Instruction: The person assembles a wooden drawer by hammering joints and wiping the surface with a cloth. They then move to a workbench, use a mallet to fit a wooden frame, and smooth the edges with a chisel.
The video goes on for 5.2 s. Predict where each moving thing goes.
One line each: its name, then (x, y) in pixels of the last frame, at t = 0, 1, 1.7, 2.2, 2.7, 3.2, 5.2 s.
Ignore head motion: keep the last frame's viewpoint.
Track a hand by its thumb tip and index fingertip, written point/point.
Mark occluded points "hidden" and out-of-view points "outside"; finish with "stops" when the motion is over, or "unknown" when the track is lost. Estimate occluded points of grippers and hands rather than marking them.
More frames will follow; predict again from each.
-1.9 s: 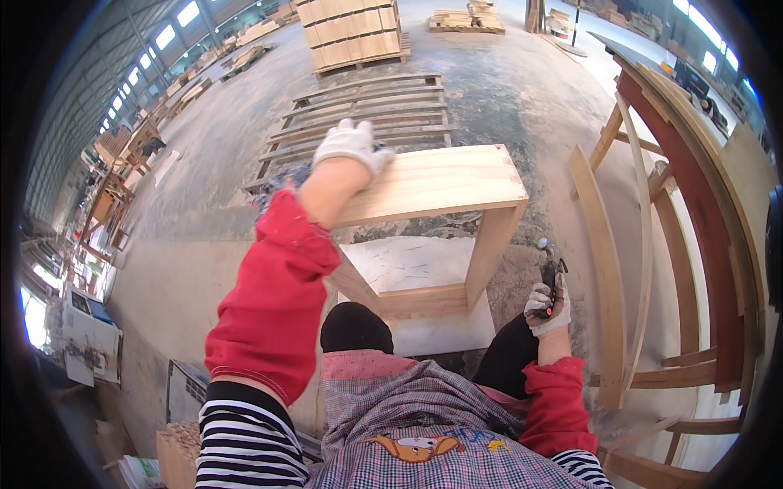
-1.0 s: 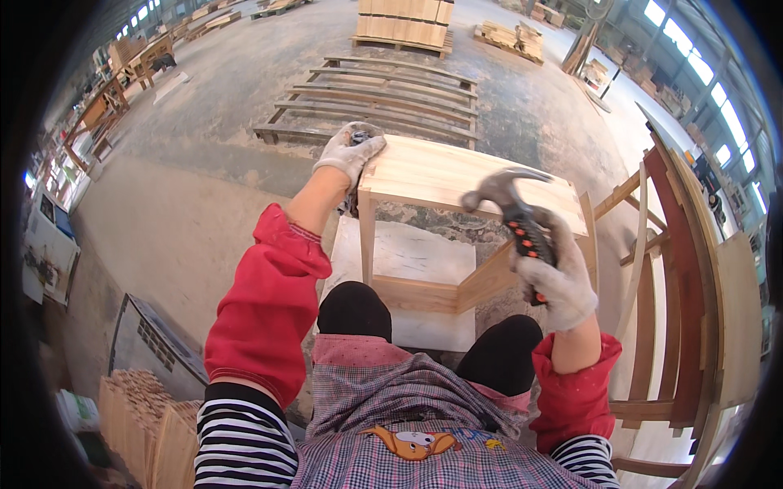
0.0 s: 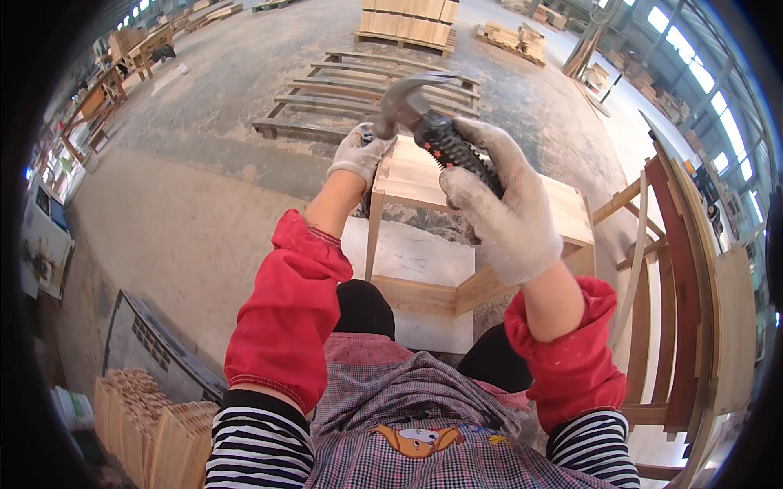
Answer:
wooden drawer frame: (440, 196) (437, 199) (450, 205) (454, 203) (451, 203) (467, 203) (417, 189)
claw hammer with black handle: (438, 134) (440, 136) (427, 138) (426, 131) (417, 142) (443, 138) (538, 280)
blue-grey patterned cloth: (367, 137) (365, 143) (365, 141) (365, 169) (362, 175) (367, 163) (450, 329)
left hand: (390, 134)/(385, 129) (384, 143)/(383, 133) (385, 136)/(383, 135) (379, 136)/(380, 133) (360, 138)/(372, 141) (389, 167)/(380, 140) (479, 303)/(467, 279)
right hand: (453, 177)/(454, 140) (453, 179)/(450, 141) (435, 174)/(433, 152) (438, 155)/(440, 123) (433, 158)/(432, 136) (456, 160)/(453, 146) (527, 298)/(547, 271)

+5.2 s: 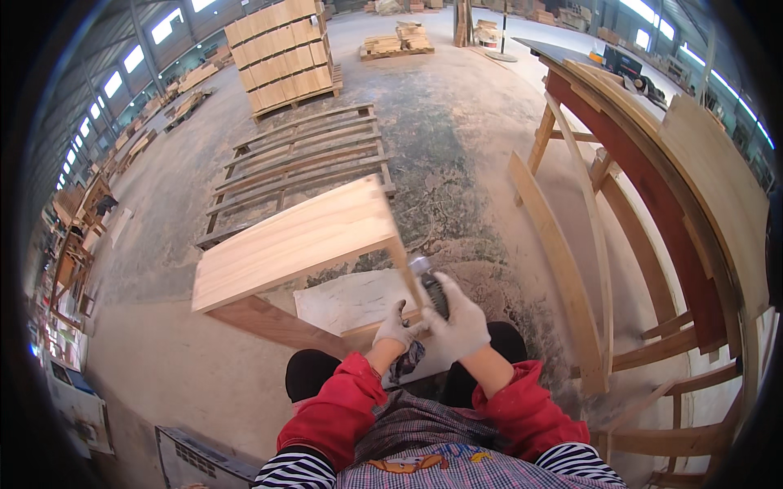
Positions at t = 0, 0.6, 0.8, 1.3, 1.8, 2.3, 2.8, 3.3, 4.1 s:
wooden drawer frame: (312, 251) (255, 305) (269, 282) (366, 229) (350, 259) (339, 260) (317, 268) (289, 283) (299, 275)
claw hammer with black handle: (432, 287) (465, 271) (509, 275) (494, 293) (500, 303) (494, 305) (474, 294) (469, 304) (472, 301)
blue-grey patterned cloth: (407, 358) (321, 333) (299, 308) (350, 341) (355, 358) (359, 315) (330, 326) (233, 301) (249, 285)
left hand: (423, 323)/(405, 304) (297, 298)/(305, 302) (259, 279)/(283, 276) (310, 324)/(320, 314) (293, 315)/(343, 293) (318, 251)/(343, 250) (290, 263)/(313, 262) (197, 222)/(204, 217) (223, 273)/(223, 253)
right hand: (427, 311)/(439, 273) (460, 278)/(462, 269) (512, 263)/(509, 265) (494, 267)/(489, 270) (497, 273)/(494, 279) (490, 276)/(487, 271) (466, 272)/(465, 268) stops

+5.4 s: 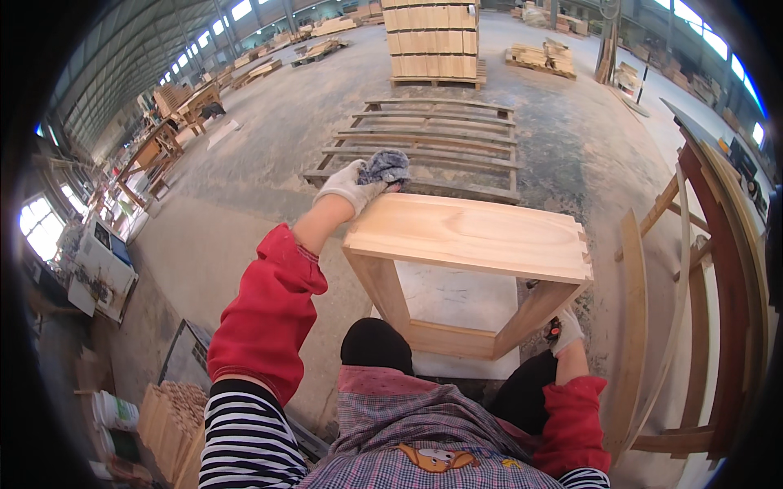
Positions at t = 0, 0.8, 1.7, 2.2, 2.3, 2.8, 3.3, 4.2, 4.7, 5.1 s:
wooden drawer frame: (465, 247) (474, 252) (499, 255) (505, 256) stops
claw hammer with black handle: (552, 326) (615, 289) (644, 265) (652, 245) (628, 266) (637, 233) (631, 243) (628, 217) (626, 254) (563, 347)
blue-grey patterned cloth: (385, 169) (496, 205) (492, 207) stops
left hand: (386, 183)/(374, 169) (490, 219)/(481, 181) (487, 219)/(483, 184) stops
right hand: (555, 304)/(554, 297) (608, 300)/(617, 279) (650, 298)/(651, 265) (655, 285)/(652, 251) (641, 290)/(638, 259) (642, 268)/(641, 240) (639, 265)/(640, 236) (630, 248)/(633, 230) (634, 280)/(635, 258) (587, 349)/(563, 346)

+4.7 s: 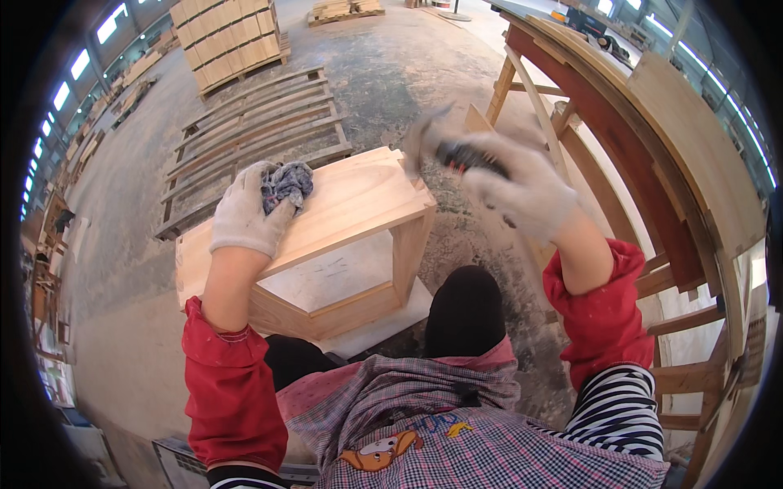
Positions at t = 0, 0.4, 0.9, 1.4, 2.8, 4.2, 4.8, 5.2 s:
claw hammer with black handle: (453, 153) (436, 280) (397, 266) (412, 275) (439, 262) (478, 155) (466, 147) (463, 140)
blue-grey patterned cloth: (286, 186) (286, 187) (288, 190) (287, 185) (294, 181) (299, 181) stops
right hand: (475, 177)/(468, 152) (462, 272)/(437, 278) (387, 233)/(389, 246) (407, 273)/(403, 282) (444, 267)/(427, 284) (492, 179)/(488, 148) (486, 175)/(477, 143) (478, 168)/(473, 141)

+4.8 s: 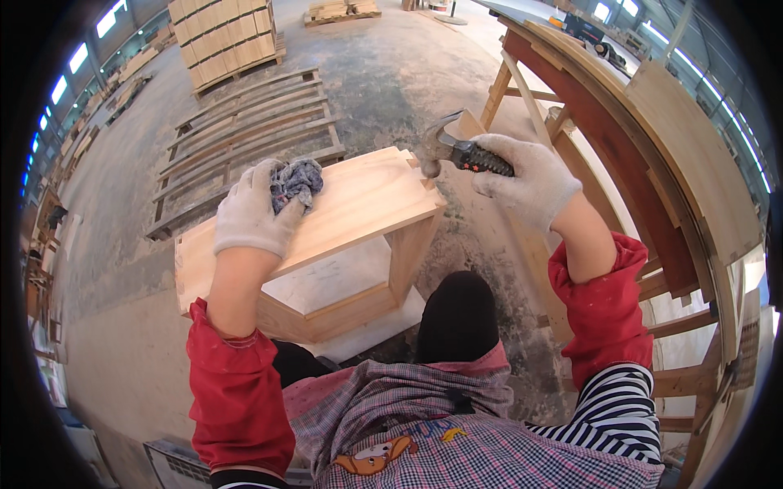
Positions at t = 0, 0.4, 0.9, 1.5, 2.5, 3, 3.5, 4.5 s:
wooden drawer frame: (324, 225) (323, 225) (321, 225) (333, 225) (339, 223) (344, 225) (339, 226) (327, 224)
claw hammer with black handle: (465, 153) (463, 146) (446, 149) (421, 297) (403, 298) (402, 312) (416, 312) (475, 281)
blue-grey patterned cloth: (296, 182) (294, 182) (295, 181) (318, 177) (319, 173) (366, 197) (352, 181) (270, 236)
left hand: (293, 201)/(271, 165) (293, 200)/(270, 163) (289, 199)/(274, 163) (410, 237)/(438, 189) (415, 220)/(415, 188) (423, 191)/(392, 141) (410, 150)/(375, 148) (311, 181)/(286, 188)
right hand: (484, 181)/(475, 149) (477, 174)/(472, 147) (459, 172)/(458, 144) (415, 271)/(404, 288) (392, 293)/(397, 298) (395, 324)/(399, 325) (413, 318)/(415, 325) (493, 310)/(469, 280)

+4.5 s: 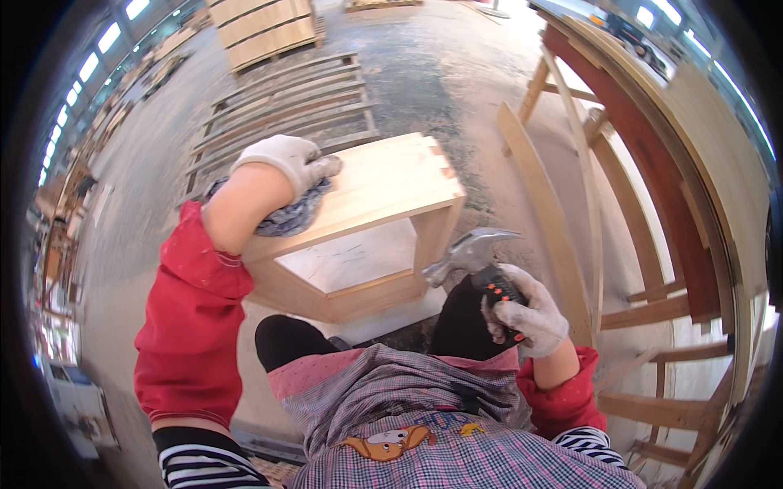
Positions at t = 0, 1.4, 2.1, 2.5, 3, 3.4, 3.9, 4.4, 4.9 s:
wooden drawer frame: (349, 205) (289, 236) (293, 235) (297, 232) (304, 220) (302, 226) (317, 217) (314, 221) (292, 232)
claw hammer with black handle: (489, 279) (186, 260) (186, 246) (190, 239) (175, 201) (192, 222) (185, 209) (198, 207) (212, 206)
blue-grey patterned cloth: (291, 213) (221, 272) (219, 268) (222, 266) (228, 261) (230, 261) (235, 258) (235, 259) (216, 298)
left hand: (336, 162)/(312, 168) (215, 207)/(223, 193) (215, 202)/(222, 193) (215, 202)/(223, 193) (220, 195)/(226, 192) (217, 194)/(225, 188) (219, 191)/(228, 186) (218, 193)/(227, 187) (224, 240)/(215, 199)
right hand: (503, 311)/(484, 277) (204, 268)/(186, 228) (203, 257)/(191, 222) (205, 249)/(197, 217) (188, 219)/(185, 181) (206, 233)/(200, 202) (197, 221)/(196, 189) (210, 219)/(208, 190) (226, 218)/(224, 187)

